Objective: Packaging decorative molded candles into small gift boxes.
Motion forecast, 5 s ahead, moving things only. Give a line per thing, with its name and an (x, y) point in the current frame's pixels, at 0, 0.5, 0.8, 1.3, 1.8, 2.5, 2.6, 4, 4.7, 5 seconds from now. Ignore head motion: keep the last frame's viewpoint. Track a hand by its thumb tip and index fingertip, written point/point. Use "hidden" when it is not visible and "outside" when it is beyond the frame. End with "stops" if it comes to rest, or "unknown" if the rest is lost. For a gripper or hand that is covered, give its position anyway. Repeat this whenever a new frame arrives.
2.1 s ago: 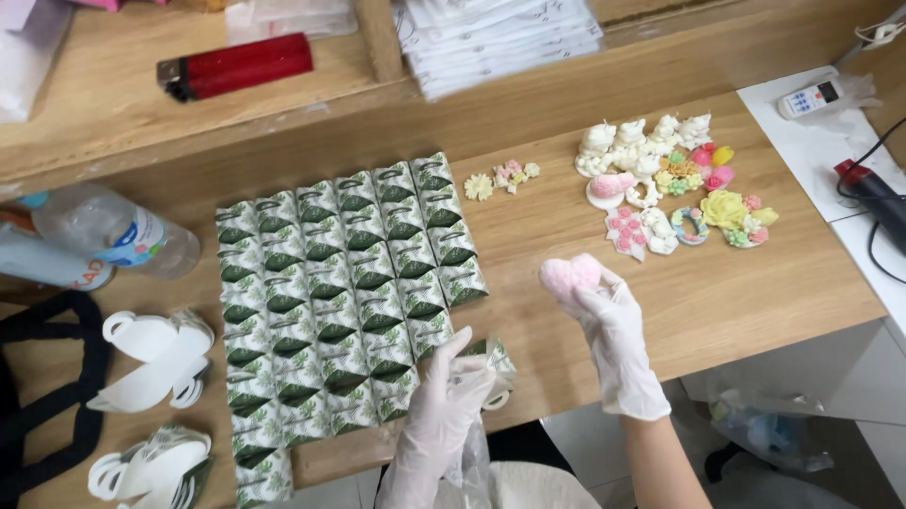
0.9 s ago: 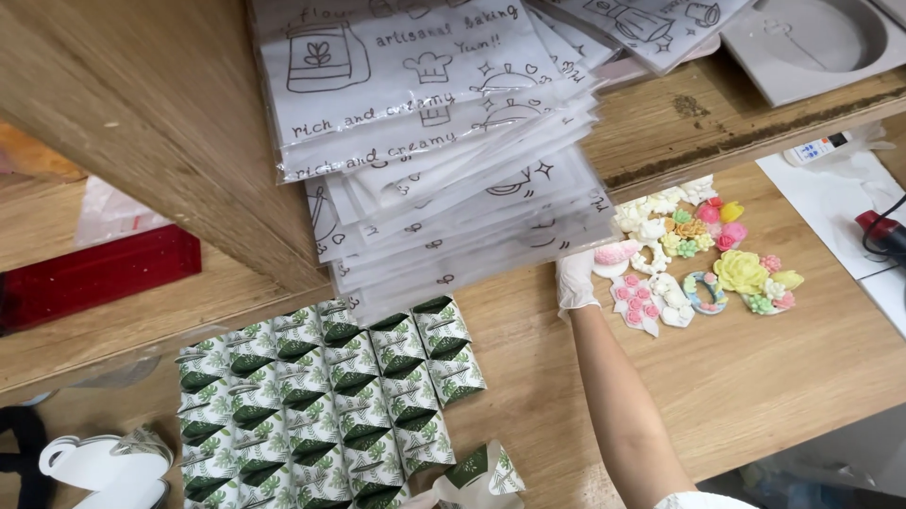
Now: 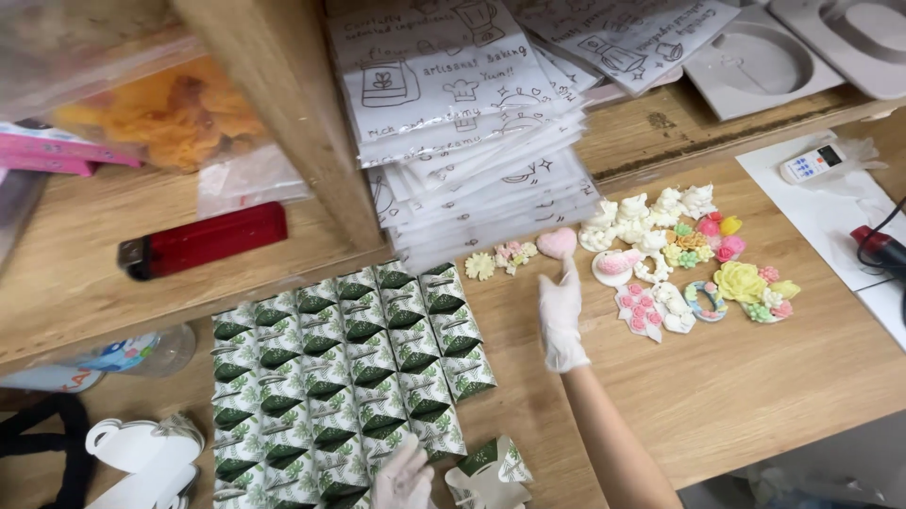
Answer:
left hand: (423, 485)/(410, 448) (397, 503)/(377, 414) (333, 485)/(330, 433) outside/(391, 500) outside/(348, 489) outside outside outside/(294, 503) outside/(275, 508) outside/(321, 505)
right hand: (539, 277)/(553, 256) outside/(393, 444) (407, 490)/(390, 451) outside/(394, 465) (407, 487)/(409, 479) outside/(417, 507) outside (423, 500)/(425, 477) (437, 497)/(433, 489) (427, 489)/(426, 459)

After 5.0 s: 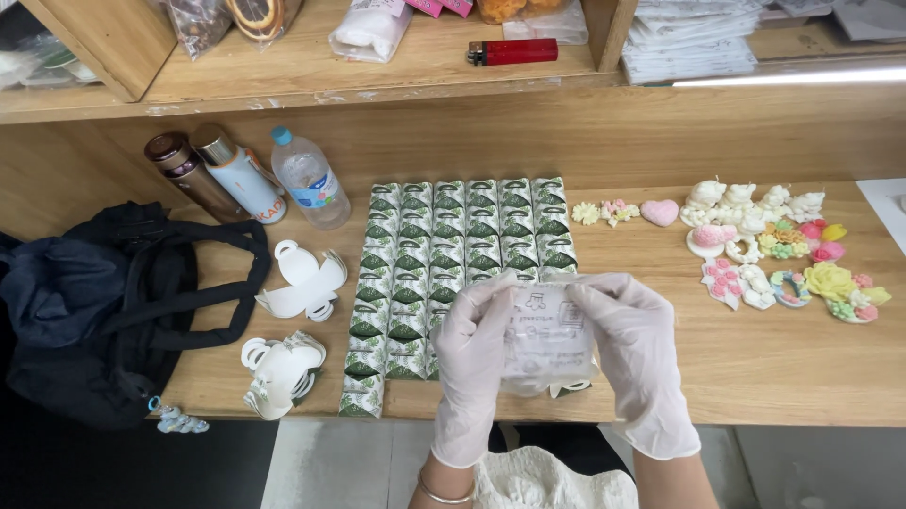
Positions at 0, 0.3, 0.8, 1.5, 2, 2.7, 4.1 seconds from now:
empty printed plastic bag: (546, 335) (522, 334) (565, 332) (604, 324) (556, 295) (583, 316) (620, 265)
left hand: (510, 299)/(507, 282) (479, 296)/(480, 287) (462, 287)/(477, 279) (539, 316)/(515, 276) (522, 299)/(494, 257) (570, 356)/(577, 323) (629, 338)/(608, 280)
right hand: (584, 294)/(581, 281) (663, 269)/(651, 268) (591, 301)/(608, 272) (646, 283)/(665, 263) (590, 307)/(600, 280) (616, 303)/(635, 256) (629, 298)/(609, 278)

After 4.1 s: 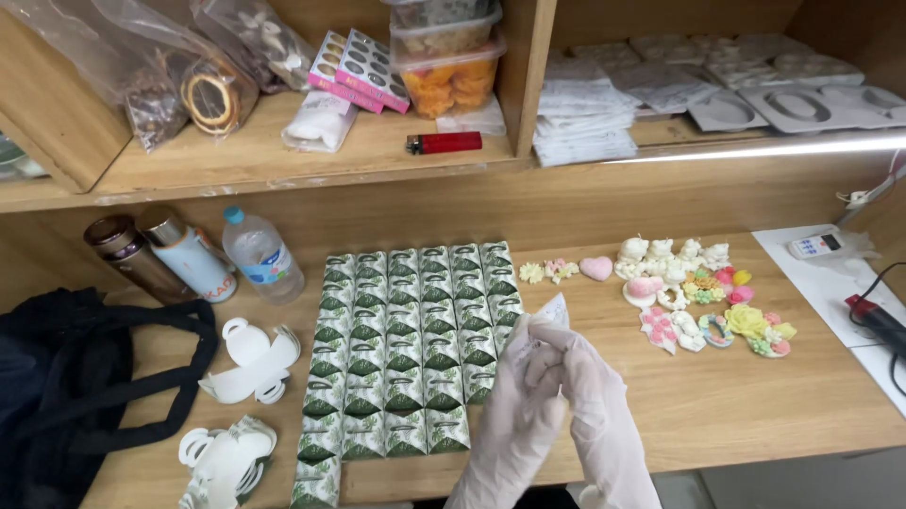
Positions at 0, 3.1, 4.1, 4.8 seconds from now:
empty printed plastic bag: (549, 322) (553, 90) hidden hidden
left hand: (559, 392)/(540, 336) (539, 431)/(550, 425) (444, 471)/(438, 421) (454, 457)/(450, 421)
right hand: (559, 353)/(543, 334) (538, 77)/(556, 99) (523, 433)/(526, 389) (540, 423)/(541, 396)

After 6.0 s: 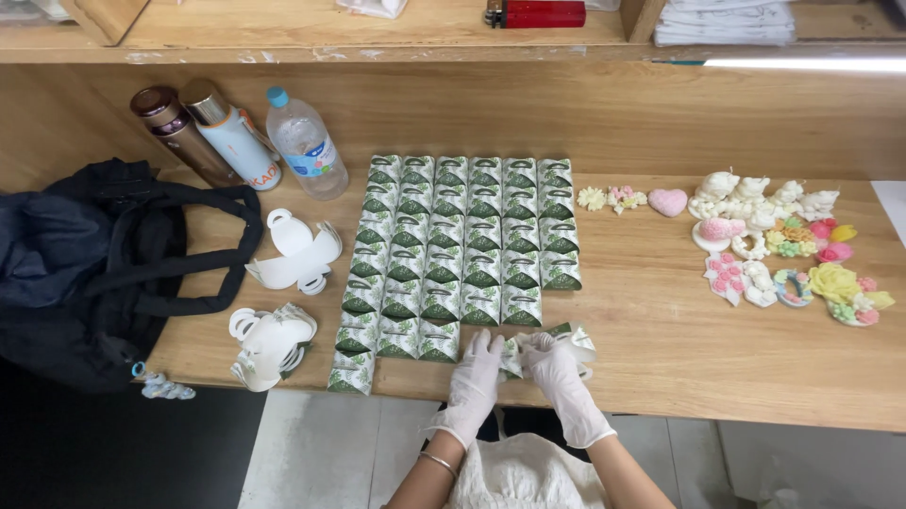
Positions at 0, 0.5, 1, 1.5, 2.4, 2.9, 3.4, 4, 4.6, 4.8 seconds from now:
leaf-print gift box with handle flaps: (561, 271) (561, 271) (572, 276) (581, 271) (568, 257) (576, 251) (570, 248) (552, 262) stops
leaf-print gift box: (512, 355) (496, 329) (488, 339) stops
left hand: (497, 377)/(500, 339) (486, 334)/(491, 310) (570, 294)/(569, 247) (570, 281)/(583, 242) (559, 277)/(539, 254) (548, 272)/(534, 259) (529, 256)/(515, 250) (503, 238)/(544, 230) (575, 276)/(515, 213) (582, 281)/(512, 216)
right hand: (520, 352)/(519, 343) (602, 262)/(598, 256) (572, 278)/(583, 255) (592, 277)/(608, 243) (539, 287)/(587, 225) (542, 276)/(591, 239) (556, 275)/(619, 228) (576, 293)/(609, 219) (573, 274)/(601, 231) (582, 273)/(605, 231)

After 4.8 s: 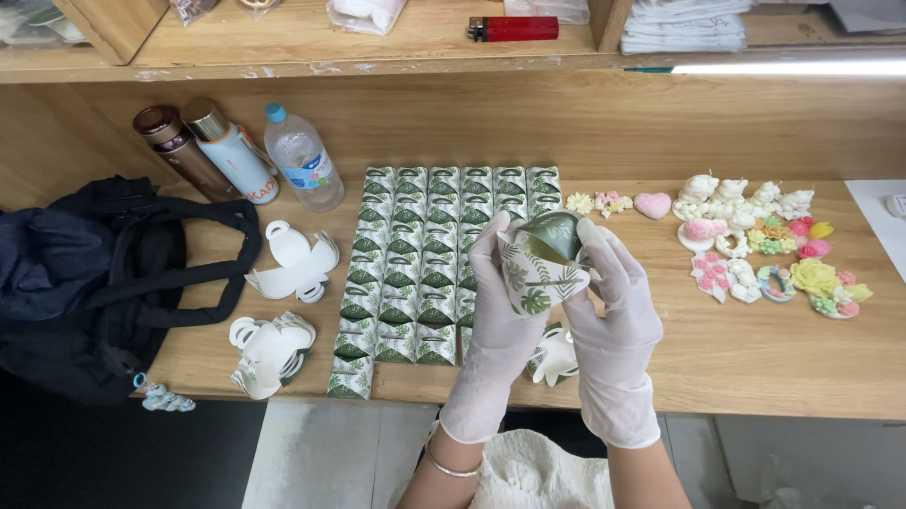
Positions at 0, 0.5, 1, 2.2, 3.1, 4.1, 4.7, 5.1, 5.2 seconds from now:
leaf-print gift box with handle flaps: (544, 262) (550, 271) (528, 272) (587, 314) (567, 311) (598, 349) (580, 357) (571, 358) (570, 359)
left hand: (569, 282)/(500, 223) (585, 298)/(499, 236) (522, 295)/(478, 244) (585, 346)/(571, 258) (564, 314)/(533, 275) (562, 372)/(546, 352) (555, 376)/(549, 331) stops
right hand: (568, 274)/(586, 233) (617, 255)/(621, 241) (686, 241)/(692, 220) (582, 287)/(589, 268) (603, 298)/(596, 292) (604, 348)/(608, 315) (575, 354)/(583, 336) (572, 363)/(591, 342) (569, 360)/(583, 345)

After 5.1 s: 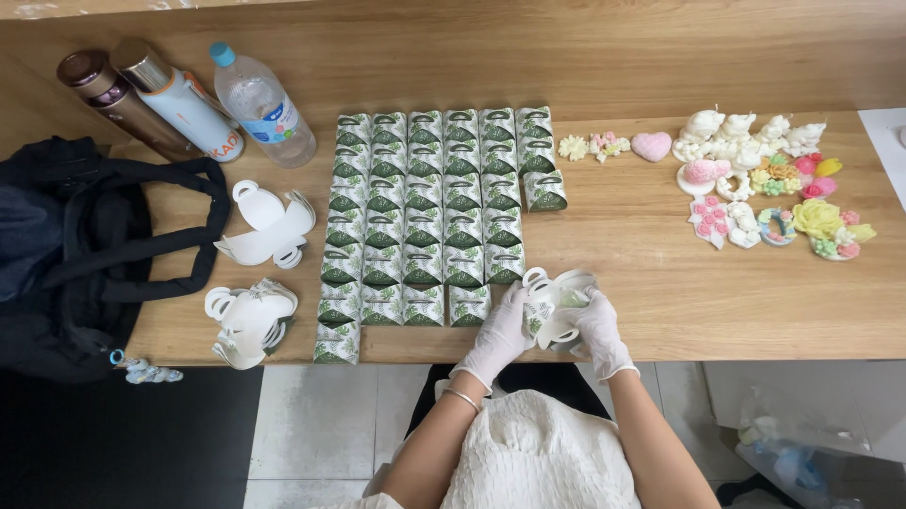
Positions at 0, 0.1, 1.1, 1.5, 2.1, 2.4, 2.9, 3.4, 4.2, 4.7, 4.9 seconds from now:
leaf-print gift box with handle flaps: (556, 307) (555, 308) (558, 297) (552, 298) (558, 305) (547, 331) stops
green flower candle in printed bag: hidden hidden hidden hidden (601, 268) (574, 270) (557, 284) (551, 271) (509, 255) (514, 269) (505, 264)
left hand: (540, 331)/(530, 284) (543, 330)/(533, 285) (533, 315)/(540, 304) (526, 335)/(533, 320) (530, 327)/(549, 293) (520, 268)/(521, 235) (549, 304)/(539, 279) (535, 286)/(516, 267) (499, 263)/(480, 228) (504, 278)/(497, 236) (483, 270)/(481, 228)
right hand: (557, 310)/(577, 289) (554, 308)/(569, 292) (557, 292)/(568, 282) (556, 293)/(573, 283) (607, 282)/(596, 257) (585, 294)/(567, 257) (578, 290)/(587, 250) (585, 273)/(608, 267) (613, 289)/(612, 275) (553, 280)/(555, 267) (581, 261)/(574, 264)

